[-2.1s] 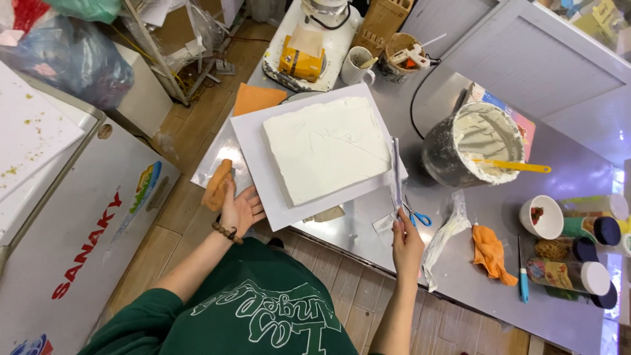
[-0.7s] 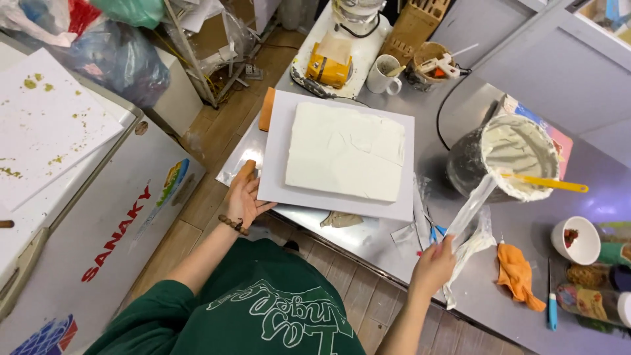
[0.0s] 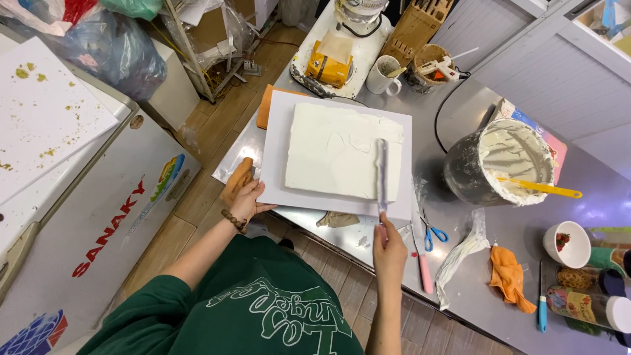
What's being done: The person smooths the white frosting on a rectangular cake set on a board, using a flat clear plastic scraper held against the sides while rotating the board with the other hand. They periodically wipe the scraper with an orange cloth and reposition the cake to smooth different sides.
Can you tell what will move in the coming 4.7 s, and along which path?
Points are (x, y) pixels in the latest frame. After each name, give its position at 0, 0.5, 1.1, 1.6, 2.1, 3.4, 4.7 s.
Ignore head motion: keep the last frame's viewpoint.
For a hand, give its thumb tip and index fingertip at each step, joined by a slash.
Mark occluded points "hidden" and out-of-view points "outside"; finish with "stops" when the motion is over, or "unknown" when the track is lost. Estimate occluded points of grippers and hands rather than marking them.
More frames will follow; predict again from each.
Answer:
white frosted rectangular cake on board: (344, 153) (342, 152) (344, 151) (334, 147) (333, 147) (335, 142) (337, 140)
pink-handled icing spatula: (383, 195) (407, 195) (454, 233) (406, 207) (397, 218) (480, 207) (330, 206)
left hand: (262, 183)/(271, 182) (259, 182)/(267, 179) (236, 163)/(263, 170) (304, 226)/(318, 221) (312, 229)/(327, 225) (294, 222)/(296, 209) (286, 215)/(291, 206)
right hand: (378, 229)/(384, 215) (399, 215)/(405, 202) (428, 254)/(442, 248) (398, 240)/(404, 228) (390, 252)/(396, 240) (453, 230)/(466, 223) (340, 239)/(336, 226)

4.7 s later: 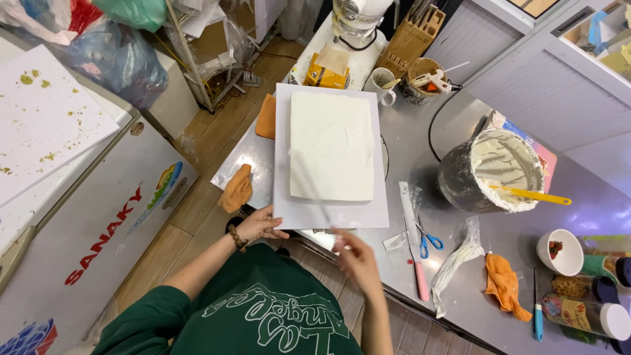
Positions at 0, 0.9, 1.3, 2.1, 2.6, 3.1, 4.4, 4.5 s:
pink-handled icing spatula: (323, 209) (414, 226) (374, 191) (342, 182) (391, 228) (372, 233) stops
clear plastic scraper: (396, 246) (396, 246) (396, 246) (396, 246) (396, 246) (396, 246) (407, 138) (404, 139)
left hand: (281, 218)/(285, 210) (282, 220)/(287, 214) (281, 221)/(286, 215) (280, 220)/(286, 217) (260, 190)/(268, 184) (252, 176)/(259, 169) (247, 155)/(251, 150) (247, 156)/(251, 150)
right hand: (333, 241)/(330, 229) (400, 261)/(406, 249) (371, 224)/(374, 211) (348, 227)/(347, 213) (376, 248)/(398, 243) (400, 252)/(420, 264) (396, 157)/(398, 154) (393, 159)/(395, 154)

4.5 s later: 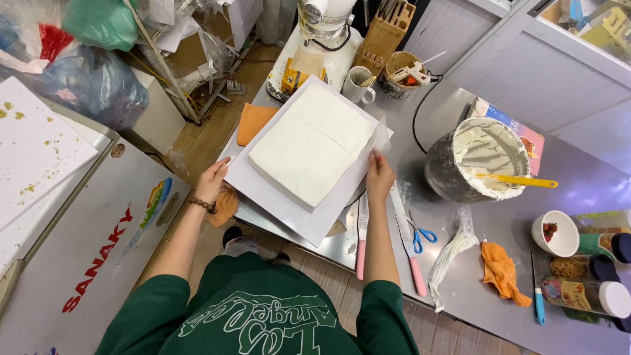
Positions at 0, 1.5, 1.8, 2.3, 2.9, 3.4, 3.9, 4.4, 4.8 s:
pink-handled icing spatula: (362, 234) (362, 234) (358, 234) (348, 197) (323, 194) (343, 173) (299, 184) (367, 167) (335, 167)
clear plastic scraper: (379, 136) (381, 243) (370, 243) stops
left hand: (226, 165)/(230, 159) (237, 196)/(243, 184) (251, 219)/(253, 198) (259, 227)/(265, 209) (263, 230)/(269, 219) (265, 233)/(271, 218) (262, 230)/(268, 216) (226, 189)/(229, 182) (229, 190)/(230, 188)
right hand: (373, 156)/(375, 151) (379, 254)/(405, 252) (351, 252)/(367, 234) (351, 236)/(355, 222) (329, 237)/(331, 220) (345, 208)/(348, 195) (312, 220)/(313, 205) (368, 196)/(370, 184) (343, 202)/(344, 189)

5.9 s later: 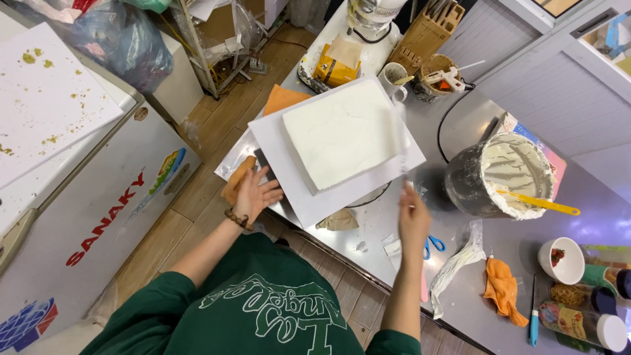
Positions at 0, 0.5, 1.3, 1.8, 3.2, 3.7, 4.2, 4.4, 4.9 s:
white frosted rectangular cake on board: (342, 134) (354, 134) stops
pink-handled icing spatula: (403, 158) (349, 173) (451, 258) (500, 202) (364, 229) stops
clear plastic scraper: (391, 248) (391, 248) (391, 248) (391, 248) (444, 251) (493, 184) (472, 180) (531, 201) (484, 207)
orange cloth: (238, 178) (238, 178) (238, 178) (238, 178) (237, 182) (289, 177) (291, 179) (295, 177) (300, 176)
left hand: (248, 168)/(266, 168) (237, 159)/(264, 158) (265, 158)/(270, 152) (264, 154)/(271, 149) (251, 186)/(243, 177) stops
right hand: (402, 194)/(404, 184) (362, 210)/(361, 197) (418, 282)/(437, 281) (472, 225)/(493, 214) (443, 260)/(445, 261) (489, 198)/(498, 183) (472, 198)/(475, 188) (517, 209)/(521, 211) (492, 216)/(489, 219)

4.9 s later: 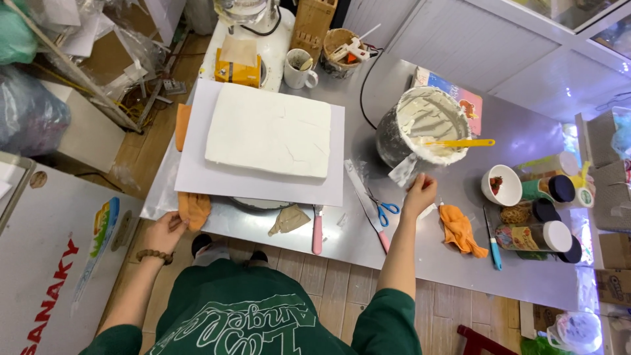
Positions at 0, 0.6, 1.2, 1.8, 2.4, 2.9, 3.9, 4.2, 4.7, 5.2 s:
clear plastic scraper: (404, 171) (411, 223) (202, 257) (92, 250) (60, 215) (60, 261) (107, 229) (115, 231) (142, 218) (97, 251)
orange cloth: (193, 210) (203, 211) (98, 232) outside outside outside (7, 276) (22, 276) (60, 272) outside
left hand: (188, 221)/(180, 214) (195, 209)/(192, 204) (80, 225)/(103, 205) outside outside/(20, 235) (17, 284)/(11, 254) (65, 252)/(83, 224) (75, 275)/(83, 243) (105, 285)/(99, 260) (37, 257)/(63, 217)
right hand: (422, 173)/(420, 177) (408, 243)/(407, 248) (207, 232)/(208, 231) (63, 228)/(82, 228) (48, 183)/(45, 183) (27, 248)/(49, 258) (111, 217)/(116, 229) (124, 214)/(122, 226) (171, 208)/(157, 221) (81, 226)/(103, 240)

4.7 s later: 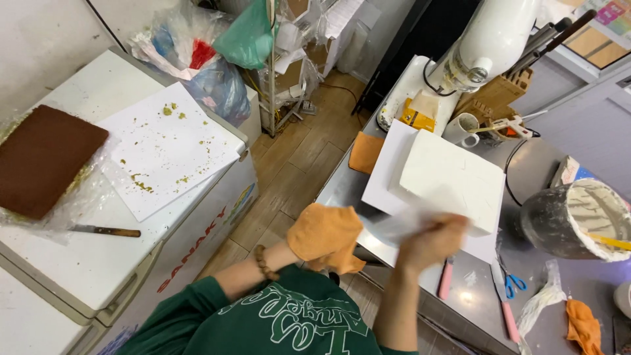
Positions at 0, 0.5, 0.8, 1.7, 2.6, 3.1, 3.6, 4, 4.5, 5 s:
clear plastic scraper: (409, 219) (361, 230) (382, 220) (345, 242) (354, 274) (355, 247) (337, 244) (399, 207) (373, 212) (437, 267)
orange cloth: (326, 236) (326, 219) (334, 240) (321, 217) (314, 230) (313, 216) (312, 224) (331, 229) (340, 235) (343, 200)
left hand: (348, 258)/(337, 234) (360, 224)/(378, 201) (351, 226)/(359, 213) (344, 210)/(349, 196) (337, 240)/(346, 234) (337, 218)/(346, 203) (340, 234)/(341, 216) (340, 231)/(350, 214) (348, 216)/(362, 220) (371, 206)/(377, 200)
right hand: (466, 224)/(432, 226) (381, 211)/(373, 225) (428, 211)/(403, 225) (355, 214)/(363, 222) (345, 238)/(358, 247) (381, 206)/(383, 206) (354, 225)/(343, 239) (420, 230)/(399, 225) (385, 238)/(387, 211) (461, 284)/(443, 275)

